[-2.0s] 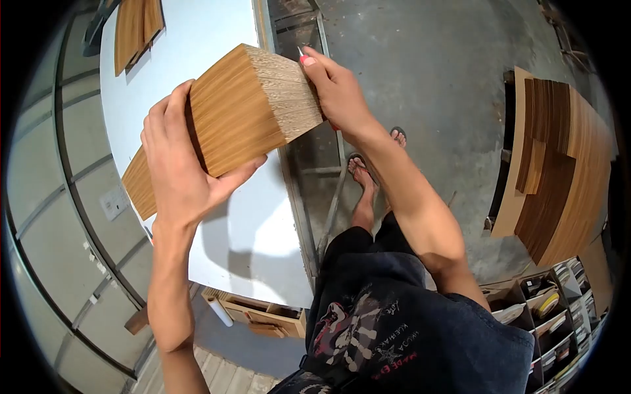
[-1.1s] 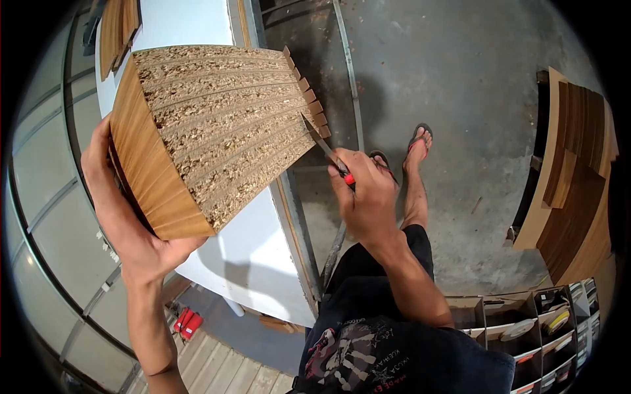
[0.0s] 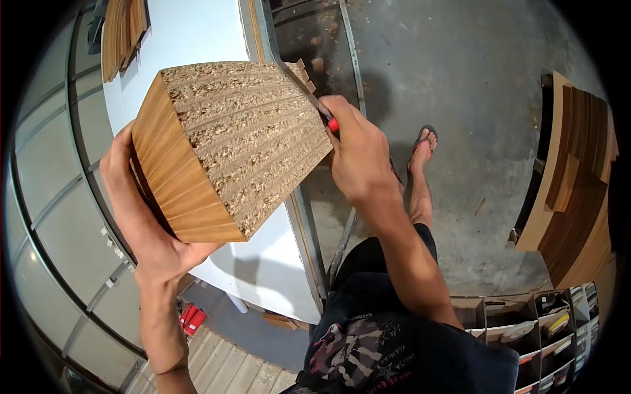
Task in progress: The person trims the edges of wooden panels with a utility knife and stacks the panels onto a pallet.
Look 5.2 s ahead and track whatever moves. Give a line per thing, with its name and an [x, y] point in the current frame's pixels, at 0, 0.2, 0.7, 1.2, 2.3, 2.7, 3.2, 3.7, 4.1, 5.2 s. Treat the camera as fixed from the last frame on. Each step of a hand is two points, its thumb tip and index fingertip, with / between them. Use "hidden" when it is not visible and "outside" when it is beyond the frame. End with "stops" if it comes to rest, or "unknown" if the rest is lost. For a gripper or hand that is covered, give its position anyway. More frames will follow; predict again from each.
stack of wood-grain panels: [219, 148] [216, 150] [199, 156] [102, 255] [145, 186] [169, 182] hidden [571, 319] [567, 230] [578, 196]
red and black utility knife: [330, 121] [342, 144] [332, 112] [453, 131] [324, 134] [354, 169] [574, 335] [534, 338] [542, 259] [552, 232]
left hand: [238, 212]/[130, 125] [240, 217]/[129, 123] [239, 215]/[133, 123] [216, 216]/[104, 144] [124, 169]/[169, 184] [144, 172]/[172, 174] [165, 172]/[341, 10] [596, 266]/[593, 250] [576, 193]/[574, 187] [572, 184]/[572, 190]
right hand: [329, 133]/[328, 109] [340, 147]/[335, 128] [322, 115]/[323, 96] [432, 125]/[440, 124] [245, 45]/[280, 123] [240, 63]/[290, 142] [580, 332]/[573, 325] [544, 329]/[539, 330] [546, 252]/[545, 252] [555, 233]/[556, 230]

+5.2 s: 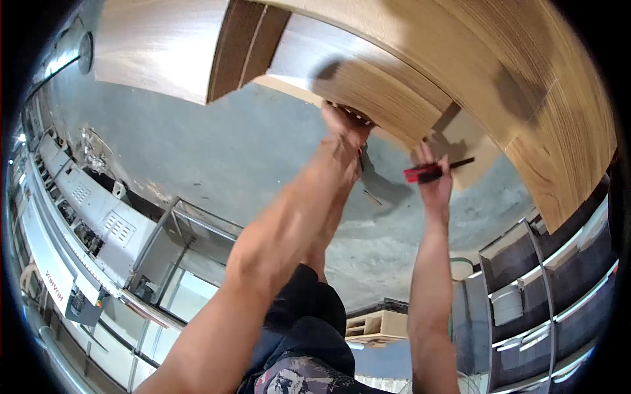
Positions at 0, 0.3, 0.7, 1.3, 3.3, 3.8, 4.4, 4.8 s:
red and black utility knife: [430, 172] [386, 279] [371, 312] hidden [132, 306] [138, 305] [146, 303] [133, 300]
left hand: [336, 85]/[366, 75] [305, 99]/[336, 90] [228, 270]/[246, 248] outside outside outside outside outside/[113, 391]
right hand: [447, 156]/[438, 157] [399, 263]/[386, 259] [372, 307]/[371, 307] [298, 332]/[303, 331] [139, 312]/[139, 308] [147, 310]/[149, 303] [147, 308]/[147, 301] [134, 304]/[133, 298]

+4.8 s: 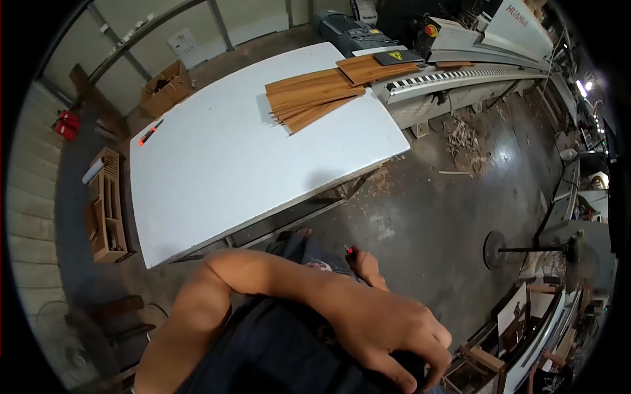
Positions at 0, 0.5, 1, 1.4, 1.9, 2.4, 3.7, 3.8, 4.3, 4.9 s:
red and black utility knife: [352, 253] [362, 267] [371, 281] [357, 286] [359, 289] [384, 253] [266, 223] [259, 228] [240, 195] [256, 183]
stack of wood-grain panels: [311, 98] [311, 98] [311, 98] [316, 92] [314, 95] [319, 93] [242, 219] [235, 225] [219, 177] [232, 169]
left hand: outside/[422, 389] [443, 253]/[464, 249] [354, 78]/[342, 60] [314, 99]/[304, 70] [364, 80]/[351, 57] [305, 86]/[298, 69] [231, 235]/[232, 231] [225, 241]/[227, 238] [222, 201]/[193, 193] [203, 188]/[212, 157]
right hand: [348, 257]/[352, 254] [341, 236]/[344, 235] [364, 277]/[367, 278] [351, 281]/[352, 284] [353, 283]/[354, 286] [378, 242]/[377, 244] [256, 222]/[263, 208] [248, 228]/[253, 215] [230, 191]/[238, 186] [244, 171]/[247, 173]

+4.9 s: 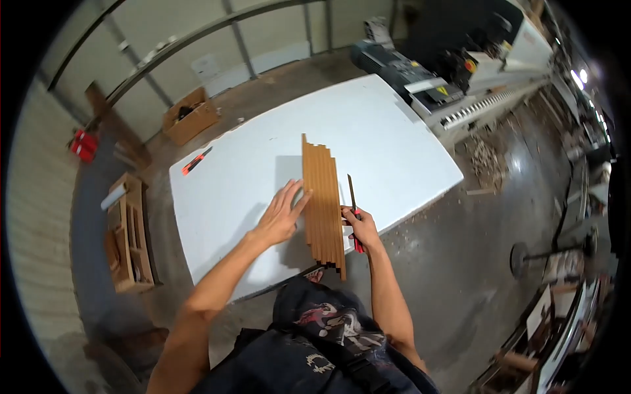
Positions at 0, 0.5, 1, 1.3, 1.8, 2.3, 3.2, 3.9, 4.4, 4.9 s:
red and black utility knife: [356, 219] [391, 294] [381, 268] [375, 257] [372, 253] [375, 256] [376, 257] stops
stack of wood-grain panels: [323, 205] [323, 204] [346, 201] [347, 195] [349, 196] [349, 197] [347, 198] [347, 195] [347, 195] [350, 200]
left hand: [297, 225]/[312, 192] [314, 221]/[348, 208] [343, 224]/[366, 190] [299, 169]/[313, 133] [309, 180]/[318, 161] [314, 183]/[321, 165] [315, 185]/[322, 159] [314, 183]/[324, 154] [315, 185]/[323, 155] [316, 186]/[326, 163]
right hand: [345, 208]/[342, 209] [386, 282]/[400, 265] [369, 261]/[397, 248] [363, 251]/[387, 237] [360, 246]/[392, 233] [360, 250]/[391, 238] [363, 251]/[397, 236] [365, 251]/[400, 240] stops

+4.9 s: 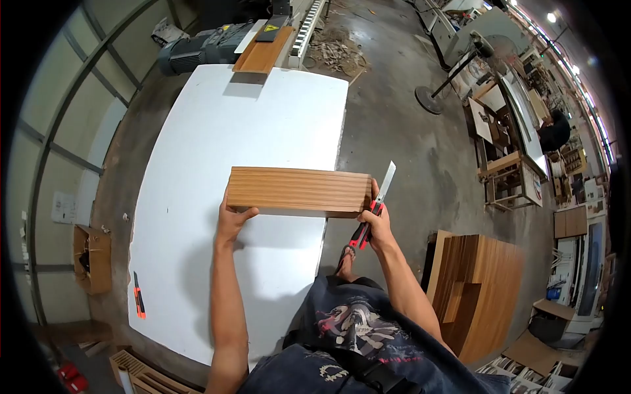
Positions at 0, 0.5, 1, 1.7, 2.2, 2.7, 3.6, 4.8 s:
red and black utility knife: [372, 214] [372, 213] [375, 212] [403, 259] [377, 240] [375, 242] [379, 238] [380, 237]
stack of wood-grain panels: [300, 191] [301, 191] [300, 191] [332, 190] [299, 191] [299, 191] [314, 191] [315, 191]
left hand: [261, 211]/[241, 182] [261, 209]/[245, 186] [261, 212]/[239, 181] [326, 213]/[307, 162] [253, 210]/[231, 198] stops
right hand: [361, 218]/[371, 181] [362, 216]/[372, 181] [366, 216]/[374, 180] [395, 253]/[397, 248] [370, 246]/[371, 234] [367, 247]/[366, 234] [369, 243]/[369, 232] [370, 241]/[371, 229]

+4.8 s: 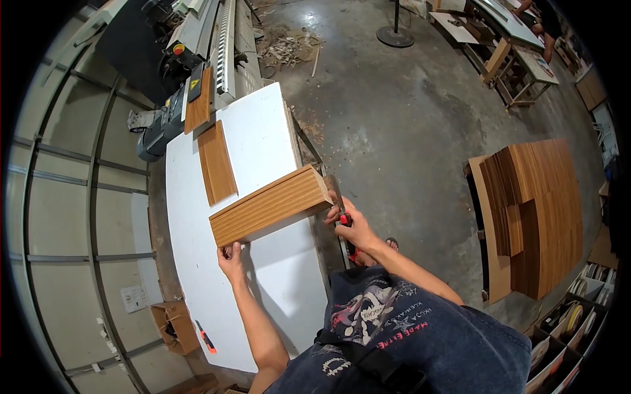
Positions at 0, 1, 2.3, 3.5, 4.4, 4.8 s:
red and black utility knife: [346, 220] [420, 266] [339, 271] [350, 310] [351, 309] [349, 303]
stack of wood-grain panels: [271, 206] [289, 204] [321, 306] [332, 301] stops
left hand: [236, 242]/[227, 239] [318, 210]/[297, 169] [327, 317]/[315, 289] [328, 319]/[309, 287] [322, 319]/[308, 289] [320, 318]/[311, 289]
right hand: [336, 228]/[331, 217] [417, 249]/[414, 246] [345, 271]/[333, 268] [347, 314]/[349, 306] [348, 314]/[349, 304] [346, 308]/[347, 300]

